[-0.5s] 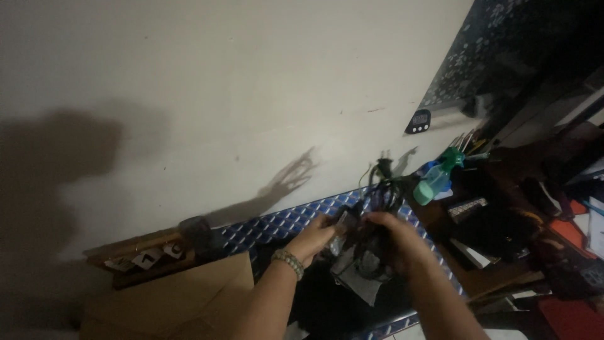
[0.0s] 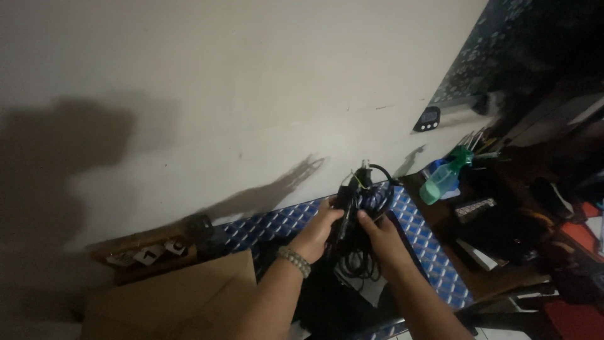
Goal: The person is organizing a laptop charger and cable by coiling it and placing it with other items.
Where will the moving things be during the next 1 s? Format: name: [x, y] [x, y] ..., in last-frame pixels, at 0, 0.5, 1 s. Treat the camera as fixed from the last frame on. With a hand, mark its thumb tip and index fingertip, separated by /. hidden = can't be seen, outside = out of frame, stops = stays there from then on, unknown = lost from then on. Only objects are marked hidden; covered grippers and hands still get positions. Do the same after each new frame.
black laptop charger with coiled cable: [355, 221] [349, 231] [327, 238]
left hand: [342, 207]/[344, 200] [332, 230]/[344, 212] [327, 265]/[322, 215]
right hand: [361, 212]/[357, 211] [368, 227]/[346, 235] [331, 255]/[321, 259]

